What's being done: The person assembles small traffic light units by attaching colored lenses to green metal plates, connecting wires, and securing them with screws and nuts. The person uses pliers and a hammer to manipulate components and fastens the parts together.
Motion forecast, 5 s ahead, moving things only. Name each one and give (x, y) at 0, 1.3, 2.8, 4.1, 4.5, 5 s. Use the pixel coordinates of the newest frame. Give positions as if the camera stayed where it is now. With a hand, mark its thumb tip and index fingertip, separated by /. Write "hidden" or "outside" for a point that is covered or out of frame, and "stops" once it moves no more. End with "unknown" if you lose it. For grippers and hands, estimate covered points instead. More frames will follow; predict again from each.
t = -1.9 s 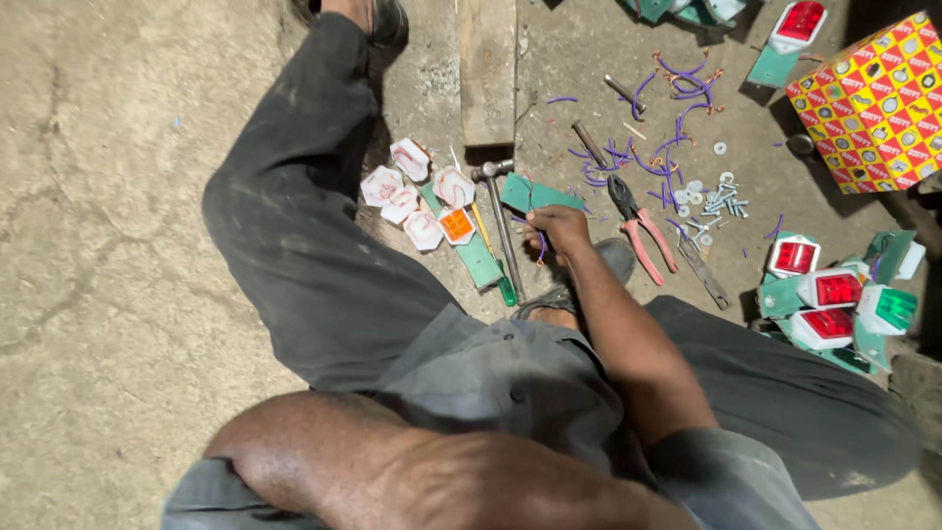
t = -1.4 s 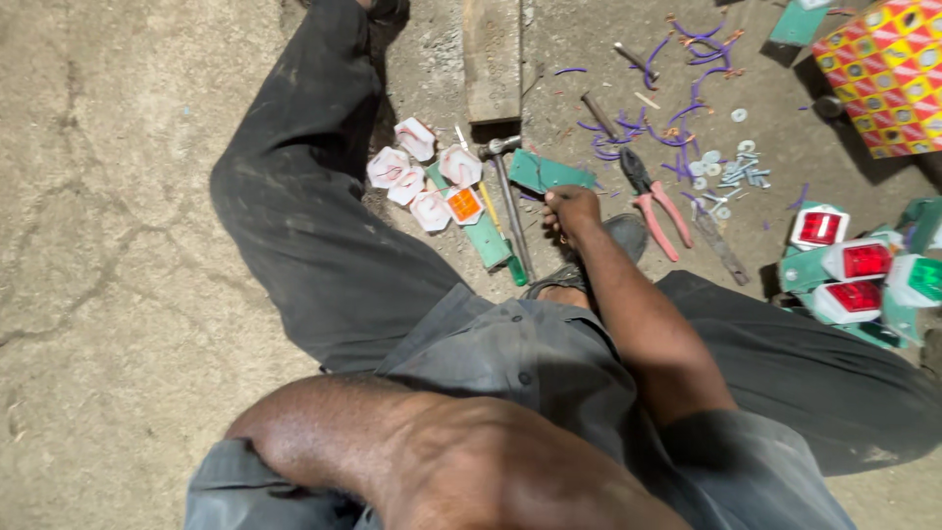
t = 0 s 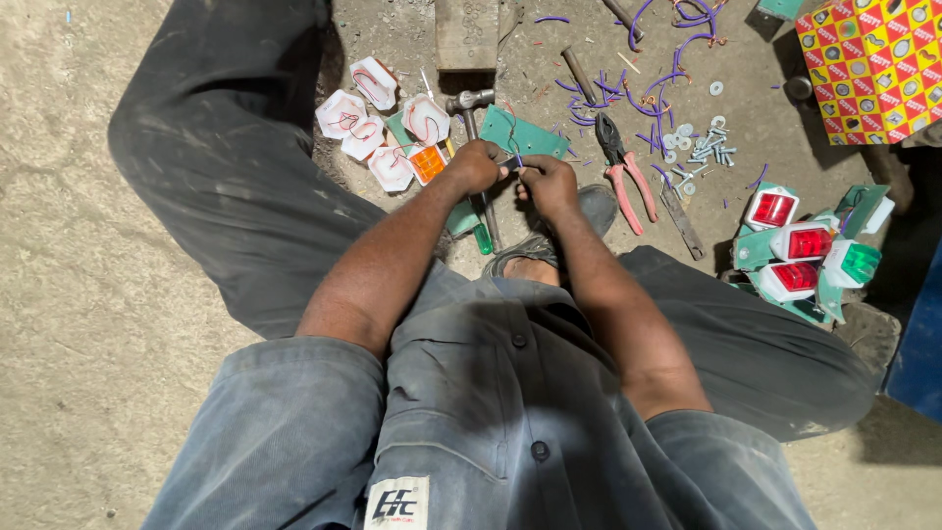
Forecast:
roll of black tape: (503, 171) (518, 178) (546, 147) (530, 165) (520, 173) (509, 183)
green plate with orange light and wire: (523, 137) (530, 140) (524, 131) (541, 145) (530, 151) (533, 155)
left hand: (513, 171)/(510, 164) (531, 147)/(527, 173) (548, 140)/(550, 146) (555, 134)/(545, 159) (543, 150)/(533, 180) (526, 173)/(508, 174)
right hand: (515, 165)/(513, 156) (531, 163)/(534, 167) (525, 172)/(527, 171) (529, 168)/(534, 168) (521, 169)/(519, 174) (517, 162)/(514, 167)

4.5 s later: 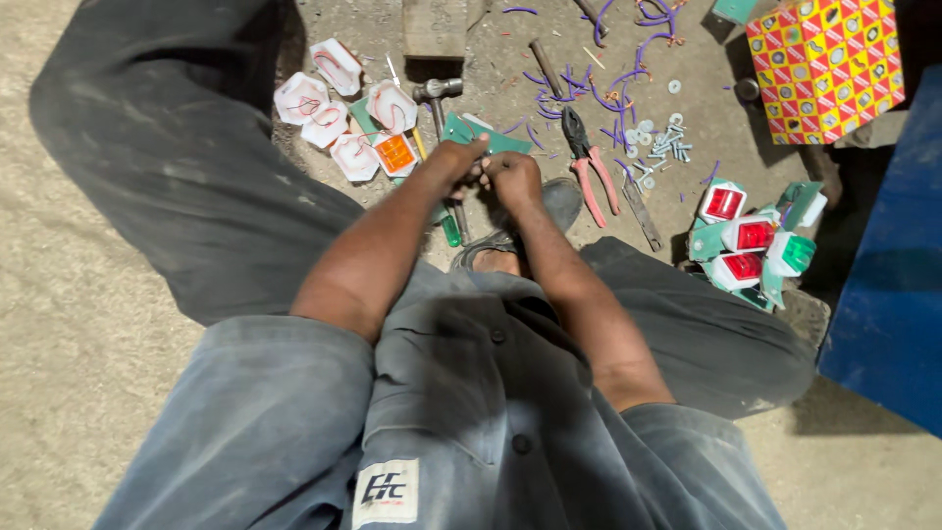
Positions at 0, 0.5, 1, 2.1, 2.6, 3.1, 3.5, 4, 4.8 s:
roll of black tape: (479, 160) (471, 169) (457, 183) hidden (502, 180) (474, 75) outside stops
green plate with orange light and wire: (487, 137) (495, 140) (481, 140) (488, 141) (482, 141) (477, 147) (463, 136) stops
left hand: (500, 136)/(491, 167) (483, 160)/(466, 161) (475, 188)/(454, 183) (470, 181)/(470, 182) (503, 212)/(499, 188) (451, 8)/outside (504, 130)/(512, 113) (508, 125)/(515, 117) (533, 152)/(534, 152)
right hand: (479, 156)/(477, 161) (474, 148)/(472, 153) (461, 151)/(464, 161) (455, 155)/(455, 165) (458, 157)/(456, 164) (480, 156)/(488, 153) (654, 142)/(670, 145) (640, 171)/(654, 154) (626, 138)/(635, 121)

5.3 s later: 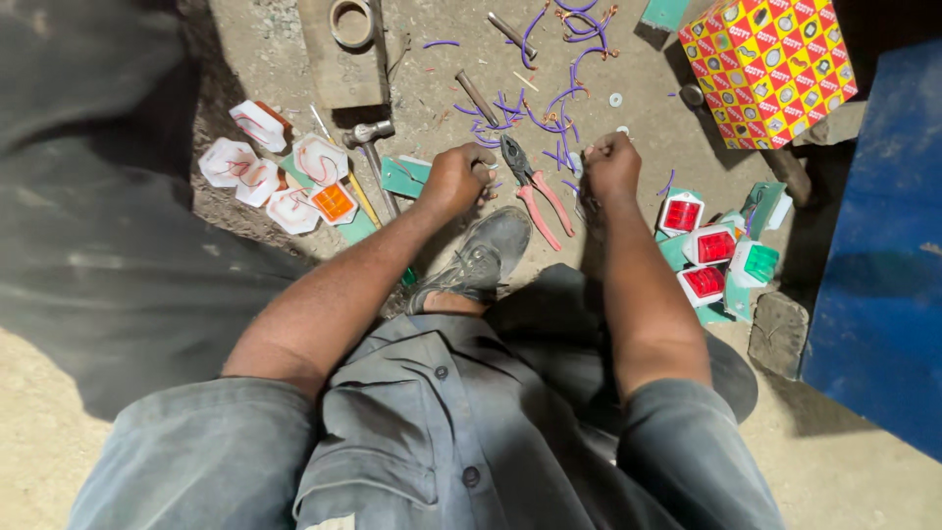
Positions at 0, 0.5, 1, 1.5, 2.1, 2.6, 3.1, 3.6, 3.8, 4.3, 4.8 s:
green plate with orange light and wire: (406, 177) (406, 177) (406, 177) (406, 177) (406, 177) (410, 179) (450, 237) (409, 348) (416, 343) (414, 328) (405, 352)
left hand: (490, 169)/(492, 163) (531, 142)/(531, 124) (515, 157)/(515, 145) (485, 194)/(475, 159) (450, 155)/(447, 147) (455, 201)/(459, 174) (471, 164)/(484, 182) (408, 205)/(462, 224) (416, 201)/(447, 206) (407, 231)/(410, 217) (441, 241)/(418, 188)
right hand: (586, 143)/(592, 139) (562, 139)/(559, 121) (530, 156)/(527, 127) (493, 181)/(515, 135) (604, 154)/(612, 155) (627, 136)/(617, 146) (532, 155)/(517, 154) (470, 222)/(457, 212) (472, 216)/(461, 216) (463, 206)/(464, 218) (450, 229)/(461, 232)

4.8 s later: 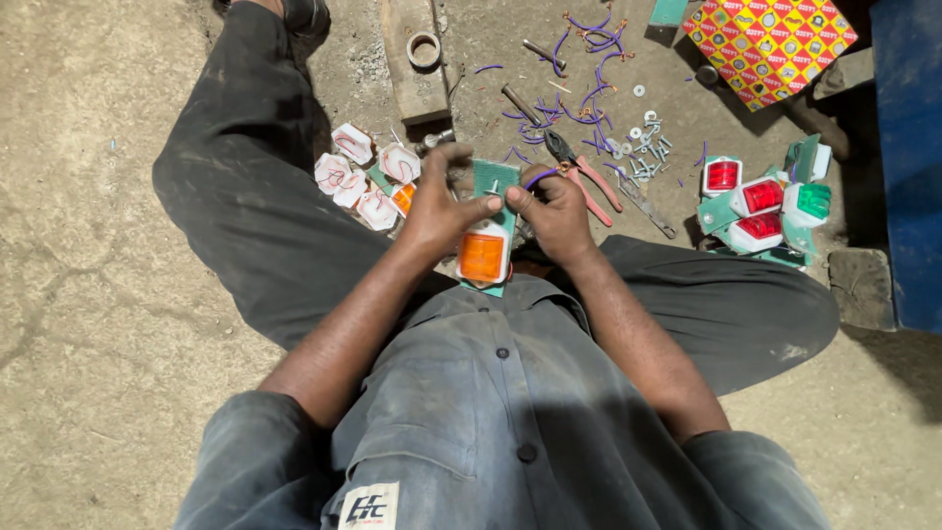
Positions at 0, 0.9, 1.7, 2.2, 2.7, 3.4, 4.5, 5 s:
green plate with orange light and wire: (487, 230) (471, 218) (464, 228) (453, 227) (471, 234) (486, 229) (478, 241) (485, 245)
small silver bolt: (495, 187) (497, 190) (491, 188) (487, 186) (505, 188) (508, 198) (504, 212) (509, 232)
flat silver washer: hidden hidden hidden (532, 183) (507, 185) (508, 201) hidden (509, 234)
small silver nut: hidden hidden hidden hidden hidden hidden (503, 200) (512, 232)
left hand: (501, 202)/(478, 163) (484, 217)/(486, 193) (488, 219)/(489, 196) (475, 202)/(475, 186) (507, 226)/(503, 199) (503, 227)/(496, 200) (497, 239)/(495, 216) (500, 256)/(494, 233)
right hand: (507, 195)/(516, 200) (512, 190)/(510, 185) (515, 215)/(501, 199) (536, 185)/(525, 171) (515, 187)/(512, 169) (537, 184)/(525, 158) (510, 207)/(501, 192) (517, 237)/(512, 221)

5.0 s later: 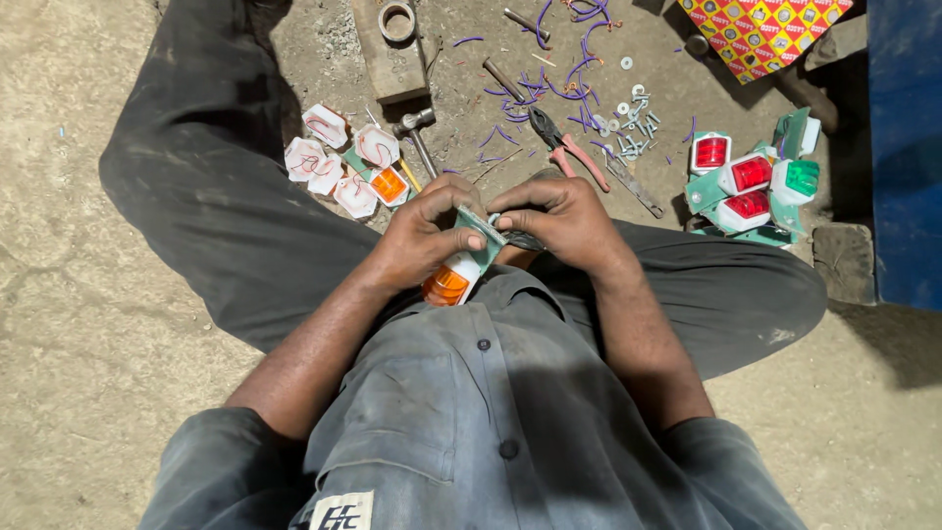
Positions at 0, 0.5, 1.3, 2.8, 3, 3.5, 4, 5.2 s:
green plate with orange light and wire: (464, 258) (467, 262) (466, 265) (465, 243) (466, 233) (469, 241) (471, 242) (478, 248)
small silver bolt: (493, 219) (499, 227) (501, 237) (499, 211) (504, 197) (508, 200) (511, 197) (517, 202)
flat silver washer: (493, 222) hidden hidden (492, 213) (495, 199) (501, 201) (503, 198) (510, 204)
small silver nut: (496, 219) (499, 225) (503, 235) (505, 210) (509, 196) (510, 200) (519, 191) (520, 202)
left hand: (485, 246)/(478, 221) (486, 250)/(485, 224) (489, 258)/(487, 232) (477, 223)/(488, 198) (471, 202)/(497, 174) (479, 200)/(513, 175) (483, 207)/(506, 179) (492, 213)/(523, 170)
right hand: (501, 225)/(495, 208) (493, 195)/(495, 225) (505, 222)/(501, 230) (505, 227)/(505, 206) (510, 212)/(510, 189) (523, 209)/(526, 189) (519, 196)/(527, 181) (531, 183)/(534, 219)

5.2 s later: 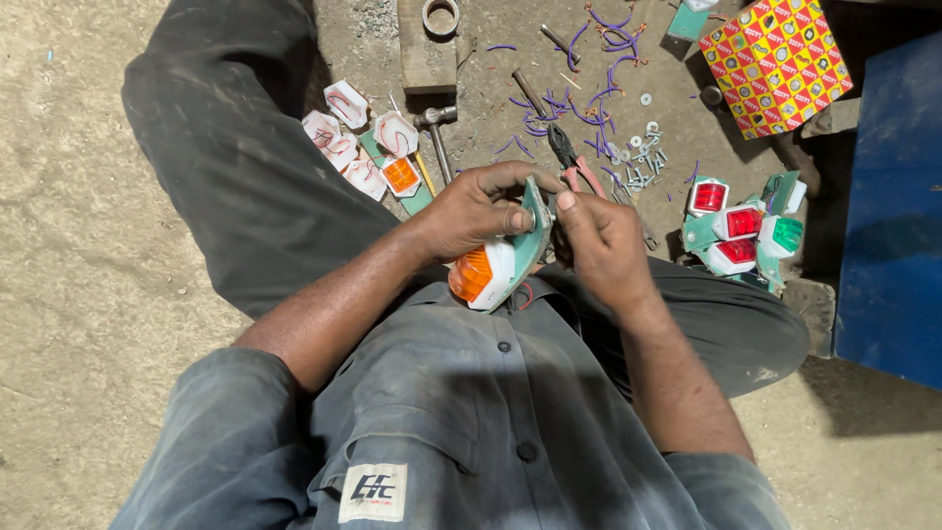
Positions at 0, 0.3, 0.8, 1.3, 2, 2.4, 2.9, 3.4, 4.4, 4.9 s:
left hand: (527, 221)/(557, 185) (522, 220)/(553, 183) (521, 220)/(554, 186) (527, 221)/(553, 199) (519, 225)/(525, 215) (521, 225)/(532, 217) (514, 218)/(522, 209) (514, 217)/(523, 208) (512, 220)/(518, 205) (509, 221)/(514, 201)
right hand: (564, 199)/(558, 233) (558, 222)/(563, 214) (566, 220)/(563, 213) (558, 212)/(556, 244) (546, 222)/(548, 242) (543, 228)/(550, 229) (546, 229)/(551, 220) (558, 230)/(557, 219) (553, 222)/(553, 218) (541, 214)/(543, 228)

